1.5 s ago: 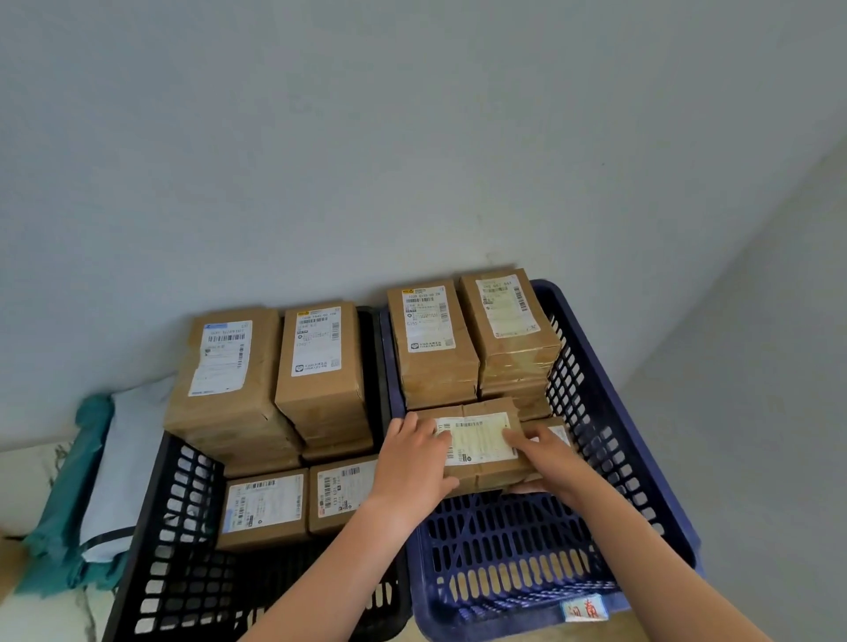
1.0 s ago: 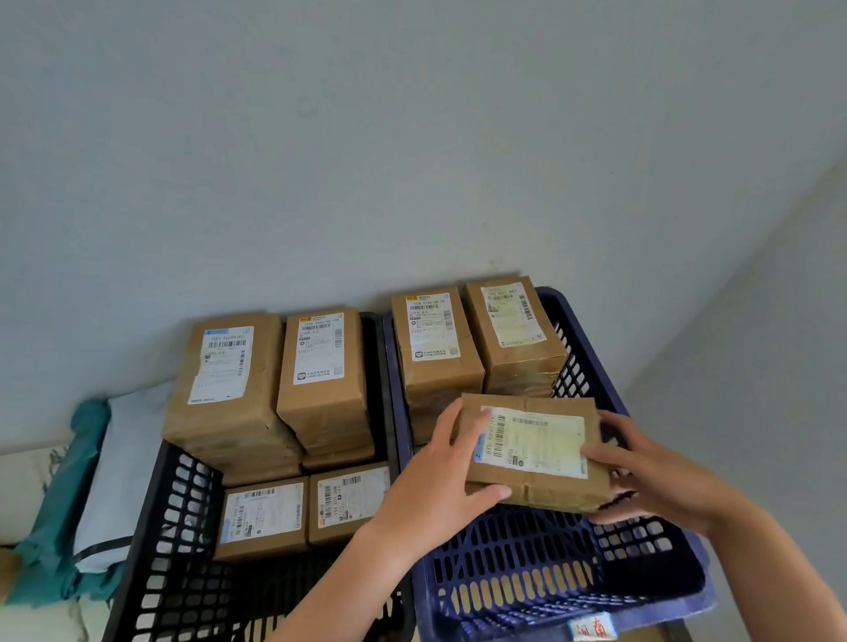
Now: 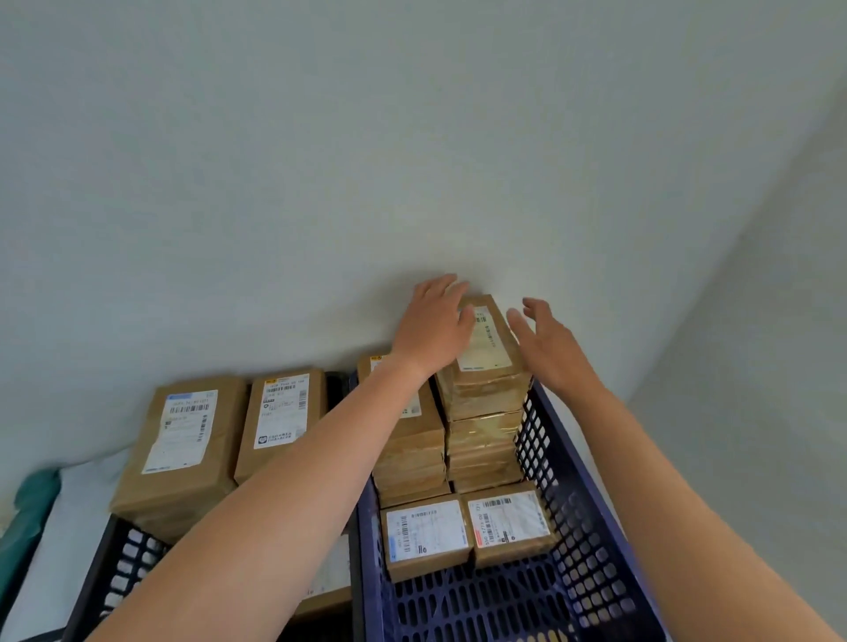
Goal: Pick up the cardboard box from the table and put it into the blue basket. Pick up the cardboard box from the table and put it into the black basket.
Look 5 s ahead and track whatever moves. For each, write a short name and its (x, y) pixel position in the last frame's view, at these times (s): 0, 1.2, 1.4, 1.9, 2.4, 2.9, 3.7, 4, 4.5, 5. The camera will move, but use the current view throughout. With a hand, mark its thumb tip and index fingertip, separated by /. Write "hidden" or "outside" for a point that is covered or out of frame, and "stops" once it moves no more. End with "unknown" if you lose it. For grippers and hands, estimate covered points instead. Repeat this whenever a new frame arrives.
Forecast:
left hand: (467, 304)/(462, 277) (453, 278)/(459, 255) (426, 287)/(434, 261) (63, 339)/(94, 299) outside unknown
right hand: (510, 309)/(525, 299) (570, 263)/(553, 250) (553, 280)/(535, 264) (258, 283)/(253, 265) outside outside outside outside outside outside

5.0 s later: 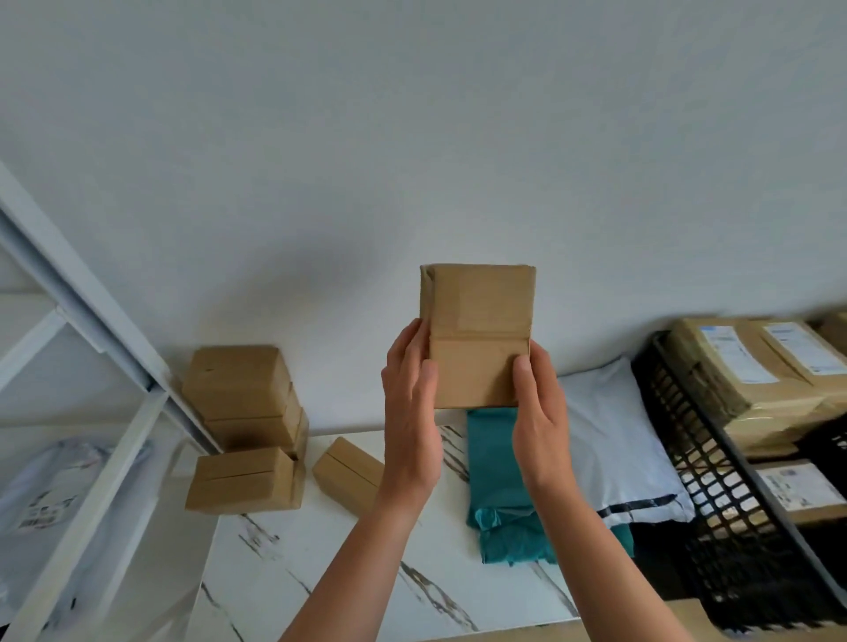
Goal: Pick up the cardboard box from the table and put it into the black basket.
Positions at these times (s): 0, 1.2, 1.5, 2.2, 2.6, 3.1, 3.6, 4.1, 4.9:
small cardboard box with creased orange-logo label: (478, 334) (451, 300) (471, 312) (496, 284) (507, 269) (473, 296) (508, 335) (809, 466) outside
left hand: (428, 359)/(436, 316) (376, 331)/(409, 308) (424, 298)/(429, 271) (458, 312)/(444, 252) (453, 302)/(443, 238) (440, 318)/(427, 265) (521, 363)/(458, 308) (821, 447)/(775, 432) outside
right hand: (521, 356)/(503, 337) (523, 306)/(499, 306) (522, 297)/(517, 258) (563, 295)/(563, 213) (596, 284)/(595, 177) (521, 303)/(524, 234) (554, 373)/(576, 355) outside outside

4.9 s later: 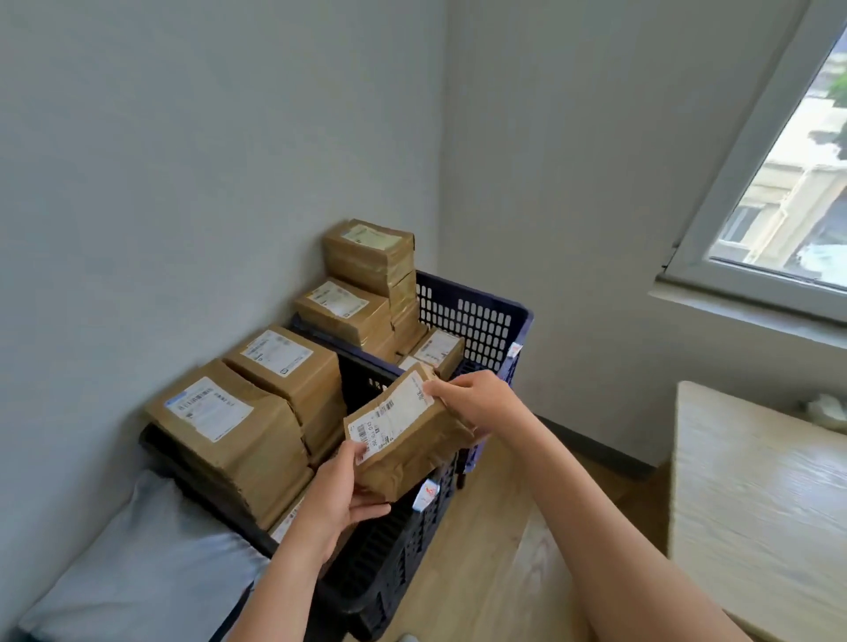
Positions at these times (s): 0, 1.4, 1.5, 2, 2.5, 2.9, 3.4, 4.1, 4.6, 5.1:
small cardboard box with creased orange-logo label: (405, 434) (357, 449) (358, 446) (353, 443) (353, 443) (353, 443) (353, 443) hidden hidden hidden
left hand: (363, 444)/(381, 448) (341, 446)/(326, 457) (342, 443)/(329, 456) (318, 373)/(323, 367) (291, 406)/(293, 398) (157, 571)/(165, 542) unknown
right hand: (424, 379)/(432, 403) (385, 430)/(362, 403) (382, 424)/(363, 405) (379, 329)/(360, 330) (368, 332)/(343, 337) (288, 393)/(258, 399) outside outside outside outside

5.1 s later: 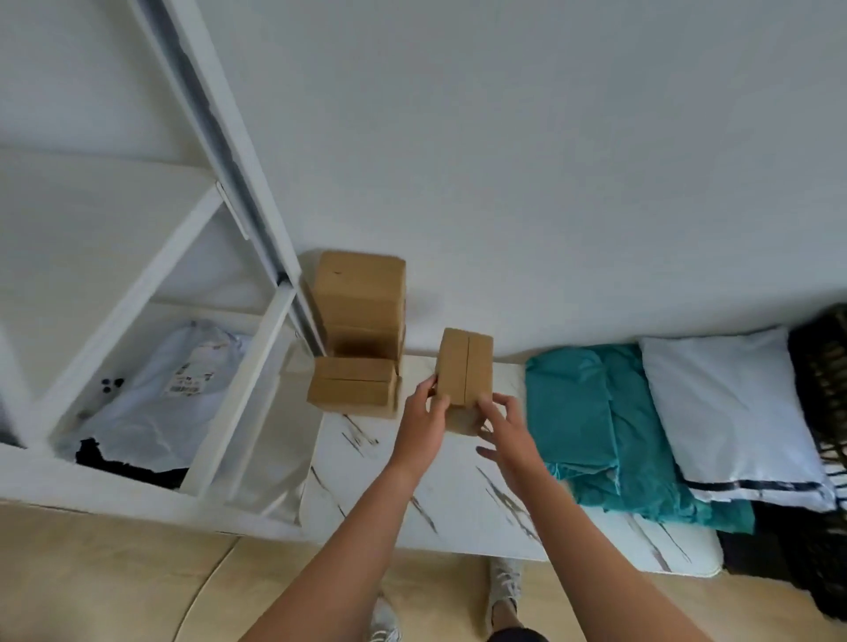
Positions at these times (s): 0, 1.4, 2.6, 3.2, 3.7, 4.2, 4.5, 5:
small cardboard box with red-logo label: (463, 379) (530, 201) (538, 313) (565, 260) (658, 192) (681, 174) (586, 212) (497, 234)
left hand: (443, 387)/(441, 369) (494, 255)/(526, 225) (568, 281)/(583, 154) (578, 324)/(546, 234) (629, 343)/(583, 147) (630, 343)/(583, 122) (570, 328)/(530, 179) (516, 328)/(420, 227)
right hand: (478, 393)/(480, 395) (580, 316)/(628, 235) (627, 345)/(662, 207) (629, 321)/(635, 247) (835, 339)/(821, 162) outside (692, 320)/(693, 190) (574, 304)/(594, 252)

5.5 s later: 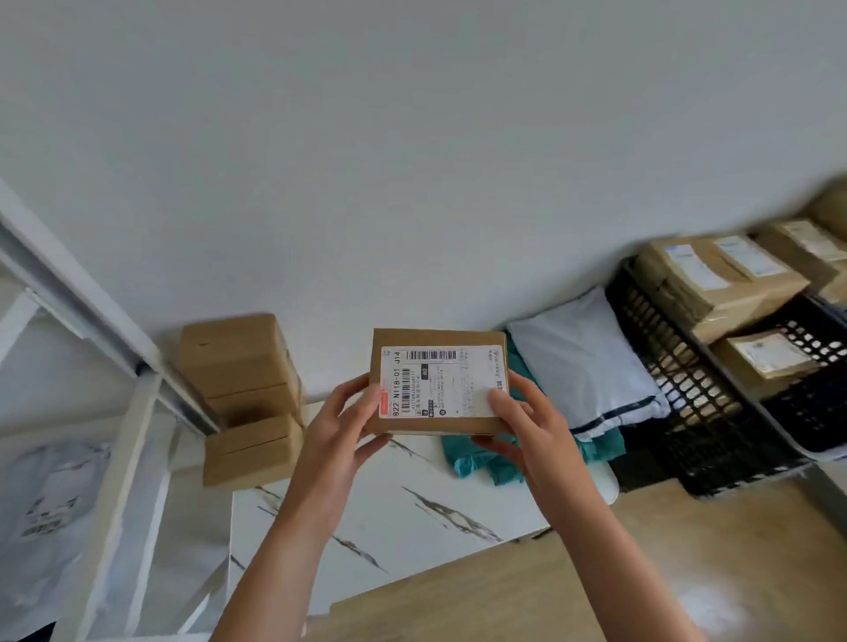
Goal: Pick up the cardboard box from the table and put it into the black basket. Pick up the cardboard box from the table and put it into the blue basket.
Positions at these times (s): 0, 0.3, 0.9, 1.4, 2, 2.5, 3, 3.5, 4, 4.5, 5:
small cardboard box with red-logo label: (438, 381) (620, 375) outside (810, 348) (753, 353) (738, 362) (725, 374) (744, 373) (744, 373) (744, 373) hidden
left hand: (384, 381)/(380, 375) (575, 374)/(552, 371) outside outside/(781, 309) (768, 351)/(745, 331) (738, 373)/(738, 353) (731, 373)/(718, 354) outside/(846, 272) (794, 300)/(772, 293) (595, 385)/(598, 367) (362, 530)/(363, 494)
right hand: (491, 395)/(491, 367) (688, 394)/(663, 375) outside (833, 347)/(798, 361) (762, 354)/(745, 372) (776, 365)/(775, 378) (813, 376)/(772, 360) outside outside/(812, 265) (672, 307)/(632, 307) (466, 384)/(428, 386)

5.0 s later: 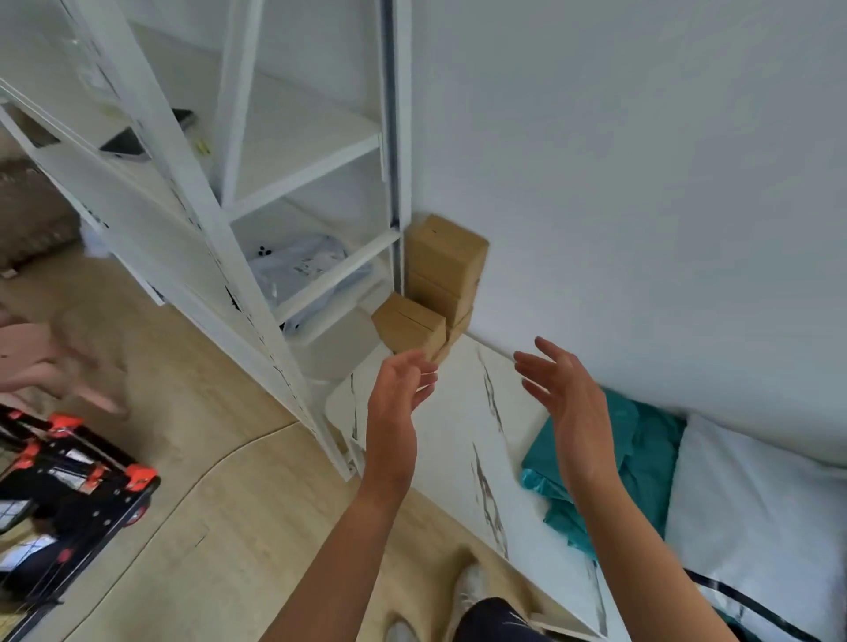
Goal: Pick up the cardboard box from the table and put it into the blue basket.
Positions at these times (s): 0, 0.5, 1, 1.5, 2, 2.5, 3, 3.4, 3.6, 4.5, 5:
small cardboard box with blue-logo label: (409, 326) (409, 326) (414, 321) (474, 281) (504, 244) (563, 248) (578, 234) (616, 258) (591, 262) (630, 160) (628, 172)
left hand: (412, 370)/(431, 358) (381, 310)/(367, 300) (393, 285)/(396, 296) (417, 230)/(426, 219) (415, 221)/(435, 183) (467, 231)/(489, 163) (484, 184)/(490, 182) (488, 205)/(507, 202) (512, 230)/(534, 196) (496, 170)/(547, 81) (481, 170)/(541, 58)
right hand: (564, 358)/(535, 340) (466, 308)/(464, 313) (440, 300)/(447, 309) (499, 277)/(506, 272) (526, 230)/(535, 235) (617, 254)/(637, 231) (628, 250)/(654, 221) (683, 187)/(662, 175) (640, 177)/(621, 183) (575, 162)/(687, 73) (562, 172)/(668, 70)

